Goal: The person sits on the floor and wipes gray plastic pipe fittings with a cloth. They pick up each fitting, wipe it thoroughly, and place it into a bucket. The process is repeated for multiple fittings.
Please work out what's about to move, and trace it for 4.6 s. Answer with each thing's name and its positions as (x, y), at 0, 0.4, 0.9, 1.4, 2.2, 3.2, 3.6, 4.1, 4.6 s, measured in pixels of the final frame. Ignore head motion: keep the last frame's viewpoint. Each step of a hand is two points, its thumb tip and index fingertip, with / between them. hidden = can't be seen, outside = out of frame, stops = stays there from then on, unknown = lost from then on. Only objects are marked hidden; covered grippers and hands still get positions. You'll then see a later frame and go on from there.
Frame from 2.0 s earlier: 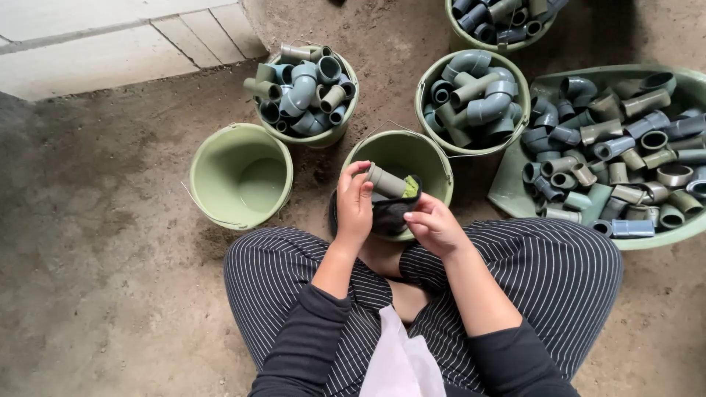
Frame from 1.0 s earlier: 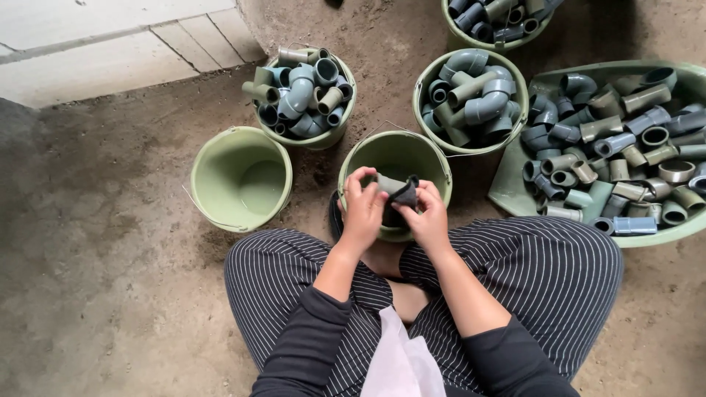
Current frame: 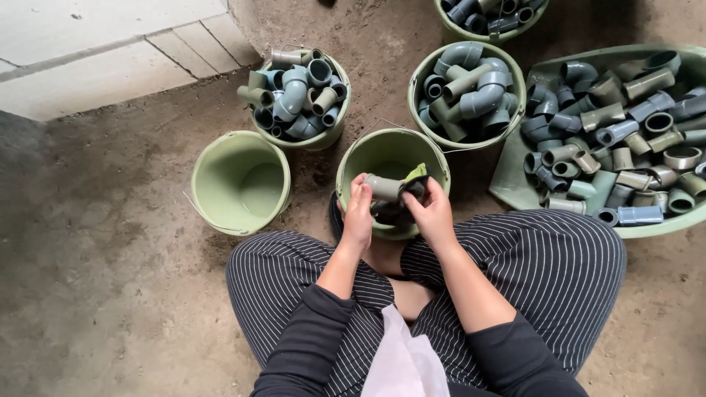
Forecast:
black and lime-green cloth: (413, 187) (394, 225) (395, 212) (461, 171) (452, 141) (423, 206) (416, 202) (415, 200) (415, 197)
short gray straight pipe coupling: (384, 187) (389, 201) (366, 187) (391, 193) stops
blue-gray elbow pipe fitting: (482, 101) (482, 101) (482, 101) (482, 101) (486, 100) (398, 197) (390, 189) stops
left hand: (370, 183)/(369, 170) (383, 194)/(378, 206) (349, 183)/(357, 181) (392, 201)/(380, 190) (397, 202)/(391, 193) (393, 211)/(393, 177) (387, 205)/(376, 174) (379, 197)/(385, 174) (367, 186)/(394, 188)
right hand: (398, 192)/(406, 182) (402, 211)/(392, 205) (396, 210)/(391, 201) (452, 172)/(452, 167) (473, 112)/(508, 99) (437, 190)/(443, 174) (393, 213)/(416, 187) (385, 225)/(414, 178) (376, 219)/(428, 175)

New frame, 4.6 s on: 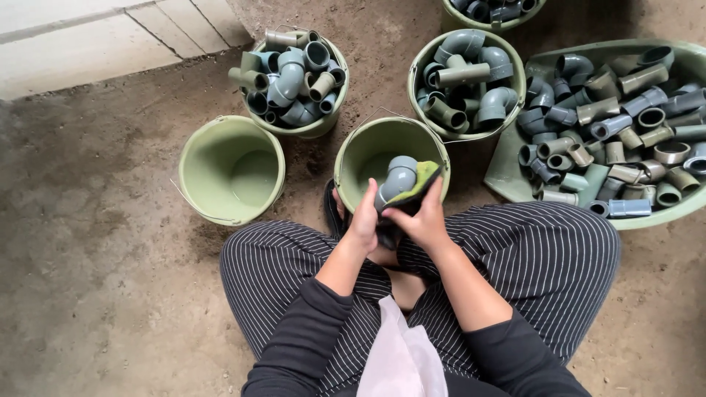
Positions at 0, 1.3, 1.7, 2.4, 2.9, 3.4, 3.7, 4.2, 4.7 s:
black and lime-green cloth: (417, 187) (418, 195) (410, 199) (423, 190) (406, 207) (403, 206) (399, 226) (408, 201) (407, 200)
blue-gray elbow pipe fitting: (397, 182) (389, 202) (382, 206) (396, 197) (393, 213) (384, 212) (395, 202) (403, 178) (387, 185)
left hand: (368, 176)/(394, 178) (381, 202)/(386, 167) (377, 205)/(384, 172) (390, 195)/(383, 158) (405, 226)/(404, 182) (366, 198)/(372, 162) (375, 193)/(397, 167) (393, 185)/(390, 172) (379, 175)/(388, 174)
right hand: (378, 210)/(429, 166) (408, 199)/(415, 181) (402, 201)/(404, 189) (425, 200)/(424, 164) (395, 189)/(401, 200) (401, 205)/(388, 188) (412, 229)/(400, 174) (402, 183)/(411, 171) (395, 184)/(396, 184)

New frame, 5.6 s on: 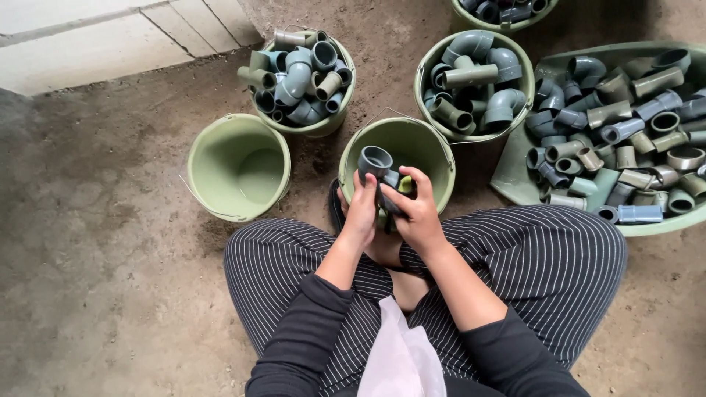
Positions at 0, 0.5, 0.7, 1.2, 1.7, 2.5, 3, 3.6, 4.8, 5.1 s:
black and lime-green cloth: (398, 194) (400, 197) (406, 185) (417, 213) (420, 194) (400, 229) (394, 239) (412, 204) (406, 200) (398, 224)
blue-gray elbow pipe fitting: (377, 168) (371, 168) (385, 173) (412, 183) (388, 186) (384, 227) (379, 211) (389, 207) (379, 186) (375, 201)
left hand: (372, 170)/(365, 162) (364, 164)/(353, 162) (396, 186)/(394, 182) (410, 208)/(399, 180) (385, 182)/(393, 173) (404, 198)/(392, 216) (399, 231)/(375, 193) (400, 219)/(404, 181) (399, 199)/(377, 165) (388, 219)/(374, 180)
right hand: (396, 202)/(382, 187) (390, 215)/(394, 182) (386, 208)/(412, 167) (449, 173)/(421, 174) (398, 207)/(426, 185) (389, 222)/(390, 212) (391, 214)/(385, 216) (406, 206)/(398, 196) (399, 196)/(388, 191) (388, 245)/(378, 216)

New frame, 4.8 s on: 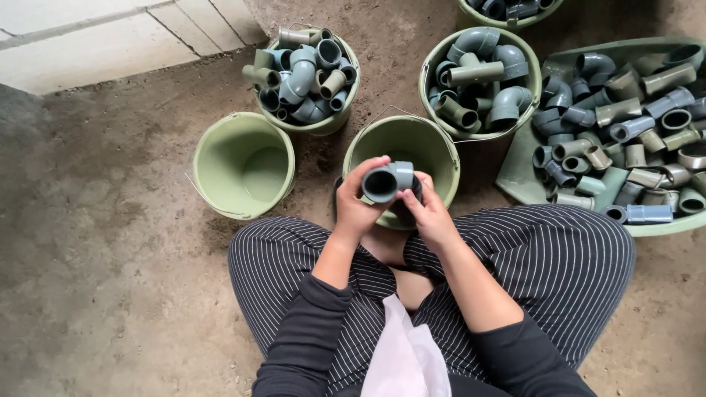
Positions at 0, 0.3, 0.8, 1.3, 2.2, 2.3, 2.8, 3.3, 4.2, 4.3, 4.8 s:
black and lime-green cloth: (413, 196) (404, 221) (402, 198) (412, 210) (393, 179) (388, 187) (441, 180) (421, 185) (418, 181) (443, 168) (445, 182)
blue-gray elbow pipe fitting: (386, 182) (381, 197) (377, 189) (387, 199) (386, 184) (388, 183) (415, 176) (394, 171) (404, 205) (419, 194) (416, 178)
left hand: (406, 195)/(384, 161) (395, 214)/(381, 175) (384, 176)/(376, 180) (387, 169)/(359, 186) (385, 172)/(386, 169) (367, 165)/(372, 163) (420, 205)/(396, 166) (392, 201)/(379, 170) (405, 209)/(400, 192) (411, 210)/(404, 193) (421, 197)/(396, 178)
right hand: (406, 193)/(395, 187) (394, 241)/(385, 213) (399, 208)/(395, 206) (416, 211)/(400, 210) (390, 210)/(384, 184) (386, 209)/(374, 183) (433, 173)/(444, 182) (431, 243)/(413, 207) (414, 171)/(421, 158) (444, 155)/(441, 156) (453, 169)/(448, 180)

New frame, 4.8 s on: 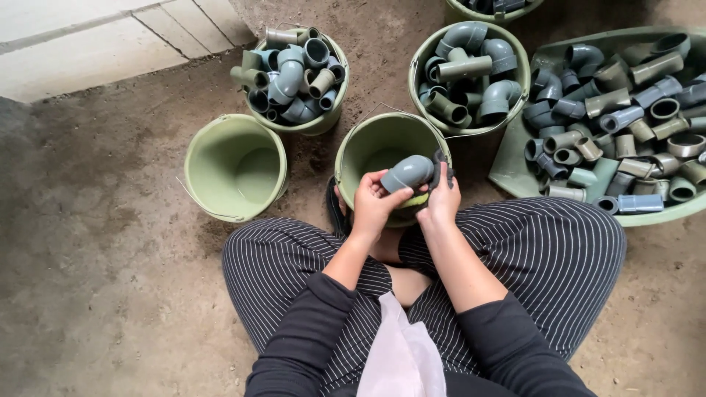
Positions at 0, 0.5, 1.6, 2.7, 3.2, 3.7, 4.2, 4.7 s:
black and lime-green cloth: (437, 176) (433, 145) (431, 180) (404, 217) (399, 202) (406, 237) (402, 199) (411, 193)
blue-gray elbow pipe fitting: (407, 173) (382, 174) hidden hidden hidden hidden hidden (373, 171)
gray-green tee pipe fitting: (448, 108) (448, 108) (366, 167) (396, 182) (379, 176) (384, 180) (383, 205) (399, 218)
left hand: (412, 193)/(387, 174) (370, 173)/(384, 193) (341, 155)/(347, 171) (378, 188)/(387, 169) (355, 168)/(353, 173) (364, 182)/(373, 160) (378, 184)/(382, 160) (388, 199)/(388, 159)
right hand: (444, 163)/(439, 175) (439, 118)/(455, 111) (447, 172)/(451, 143) (417, 173)/(400, 178) (400, 191)/(396, 170) (405, 186)/(410, 202) (408, 205)/(391, 161) (407, 180)/(407, 191)

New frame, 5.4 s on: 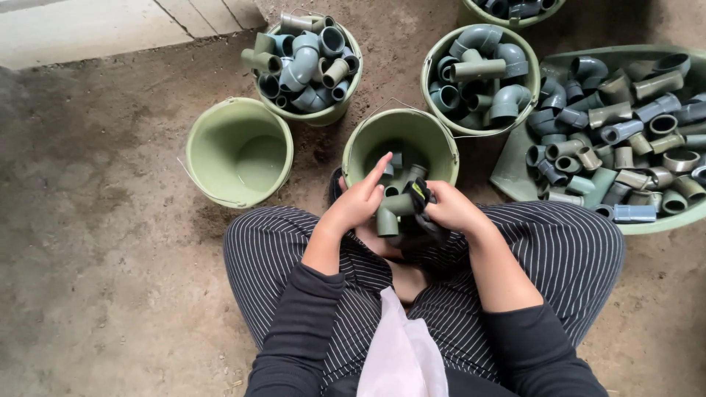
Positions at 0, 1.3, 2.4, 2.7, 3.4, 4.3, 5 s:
black and lime-green cloth: (424, 212) (395, 191) (432, 182) (472, 169) (432, 239) (416, 201) (437, 189)
gray-green tee pipe fitting: (395, 210) (387, 204) (401, 200) (397, 203) (389, 238) (392, 171) (395, 164)
left hand: (379, 192)/(390, 155) (383, 176)/(387, 182) (408, 180)/(407, 184) (392, 171)/(400, 180) (404, 201)/(402, 214) (381, 167)/(395, 157) (385, 173)/(388, 147)
right hand: (415, 207)/(413, 207) (403, 200)/(402, 155) (449, 157)/(422, 167) (507, 156)/(468, 116) (417, 234)/(422, 232) (408, 188)/(410, 172) (453, 155)/(442, 134)

